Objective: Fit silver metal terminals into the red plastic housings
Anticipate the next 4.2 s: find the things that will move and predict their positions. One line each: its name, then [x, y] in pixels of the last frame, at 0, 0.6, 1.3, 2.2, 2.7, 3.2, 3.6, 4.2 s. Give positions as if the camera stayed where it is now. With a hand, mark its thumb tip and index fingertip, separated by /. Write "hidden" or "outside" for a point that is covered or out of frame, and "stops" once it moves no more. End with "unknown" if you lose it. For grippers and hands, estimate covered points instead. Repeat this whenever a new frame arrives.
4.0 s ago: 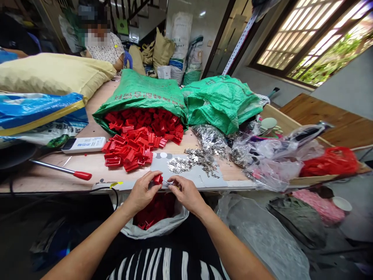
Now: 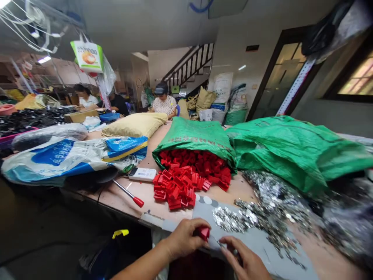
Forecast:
red plastic housing: [203, 233] [201, 232] [202, 233] [202, 235] [206, 245] [203, 246] [202, 250] [197, 248]
left hand: [210, 246]/[213, 229] [204, 243]/[208, 231] [204, 243]/[208, 232] [206, 248]/[209, 235] [203, 236]/[203, 237] [198, 237]/[206, 240] [196, 239]/[203, 241] [193, 238]/[198, 237]

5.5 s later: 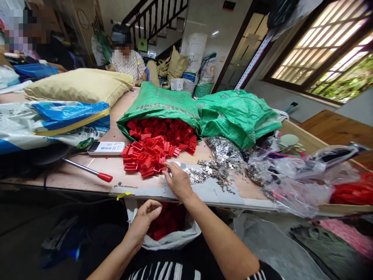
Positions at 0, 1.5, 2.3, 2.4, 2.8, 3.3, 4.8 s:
red plastic housing: hidden [170, 200] [174, 204] [172, 203] [171, 204] [171, 205] [174, 210]
small yellow-handled screwdriver: [167, 169] hidden [191, 197] [189, 201] [187, 204] [185, 206] [191, 205]
left hand: [162, 207]/[161, 208] [172, 202]/[169, 190] [178, 210]/[174, 197] [177, 209]/[173, 197] [174, 210]/[172, 196] [174, 211]/[173, 198] [177, 215]/[176, 203]
right hand: [165, 172]/[163, 164] [206, 179]/[204, 178] [183, 200]/[184, 199] [181, 201]/[181, 201] [182, 205]/[179, 204] [182, 207]/[178, 207] [183, 211]/[186, 207]

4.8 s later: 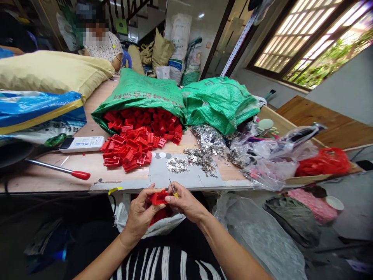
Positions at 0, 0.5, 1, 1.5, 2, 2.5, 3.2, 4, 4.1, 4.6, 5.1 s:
red plastic housing: [159, 198] [158, 194] [154, 190] [154, 187] [157, 186] [156, 185] [156, 185] [156, 184] [156, 185] [157, 185] [155, 181]
small yellow-handled screwdriver: [174, 191] [172, 188] [177, 167] [182, 166] [173, 181] [174, 179] [169, 190] [167, 190] [168, 190] [167, 193] [169, 180]
left hand: [161, 202]/[160, 192] [159, 198]/[155, 189] [155, 193]/[151, 184] [158, 189]/[153, 181] [162, 192]/[161, 180] [158, 188]/[156, 174] [156, 184]/[158, 173] [159, 186]/[158, 173] stops
right hand: [167, 198]/[170, 194] [166, 192]/[168, 191] [175, 169]/[175, 169] [178, 167]/[178, 166] [163, 184]/[167, 181] [168, 179]/[169, 181] [164, 193]/[160, 192] [164, 193]/[158, 190] [165, 193]/[160, 192] [166, 194]/[161, 194] [170, 184]/[164, 179]

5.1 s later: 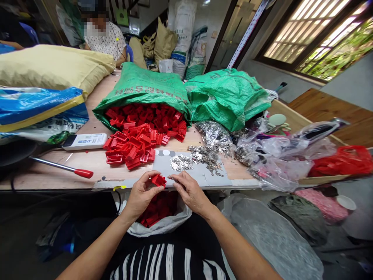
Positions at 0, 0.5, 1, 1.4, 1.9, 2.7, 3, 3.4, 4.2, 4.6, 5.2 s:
red plastic housing: [159, 180] [158, 178] [158, 177] [157, 179] [160, 189] [159, 192] [157, 204] hidden hidden hidden hidden
red plastic housing: hidden hidden hidden hidden [151, 156] [151, 156] [151, 156] [151, 156] [153, 152] [158, 164] [158, 190]
small yellow-handled screwdriver: [173, 179] [169, 182] [166, 182] [168, 181] [171, 188] [172, 188] [169, 182] [161, 160] [164, 162] [166, 164] [186, 182]
left hand: [163, 187]/[161, 174] [161, 184]/[163, 172] [160, 183]/[164, 172] [162, 184]/[162, 174] [158, 183]/[156, 187] [156, 185]/[161, 185] [158, 196]/[155, 199] [156, 197]/[155, 198] [160, 195]/[159, 195] [151, 185]/[156, 184] [155, 186]/[157, 178]
right hand: [175, 183]/[168, 178] [170, 185]/[165, 182] [169, 184]/[164, 184] [168, 185]/[165, 182] [172, 199]/[166, 183] [174, 192]/[164, 187] [171, 186]/[163, 182] [156, 166]/[154, 153] [153, 160]/[150, 144] [156, 171]/[156, 157] [177, 183]/[175, 174]

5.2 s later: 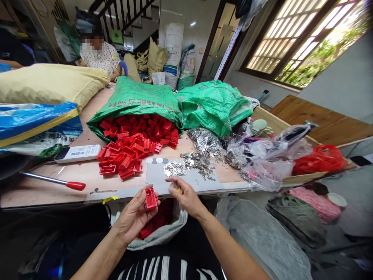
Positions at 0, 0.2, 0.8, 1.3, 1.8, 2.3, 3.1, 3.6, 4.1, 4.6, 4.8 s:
red plastic housing: [151, 198] [152, 199] [152, 199] [153, 199] [153, 199] [154, 199] [156, 194] [156, 198] [153, 195] [164, 180] [159, 177]
small yellow-handled screwdriver: [178, 188] [193, 173] [191, 172] [190, 171] [192, 171] [194, 171] [170, 201] [183, 191] [222, 181] [221, 180] [216, 183]
left hand: [148, 193]/[151, 185] [148, 194]/[151, 187] [148, 195]/[153, 187] [148, 194]/[154, 186] [150, 195]/[154, 188] [150, 194]/[154, 187] [158, 195]/[157, 182] [158, 199]/[156, 183] [156, 198]/[151, 184] [164, 184]/[171, 177] [159, 181]/[166, 173]
right hand: [170, 189]/[167, 181] [188, 173]/[186, 174] [183, 170]/[183, 171] [186, 170]/[186, 171] [188, 172]/[184, 170] [187, 170]/[186, 171] [166, 202]/[161, 204] [177, 192]/[175, 192] [215, 180]/[213, 179] [215, 177]/[215, 178] [208, 178]/[209, 179]

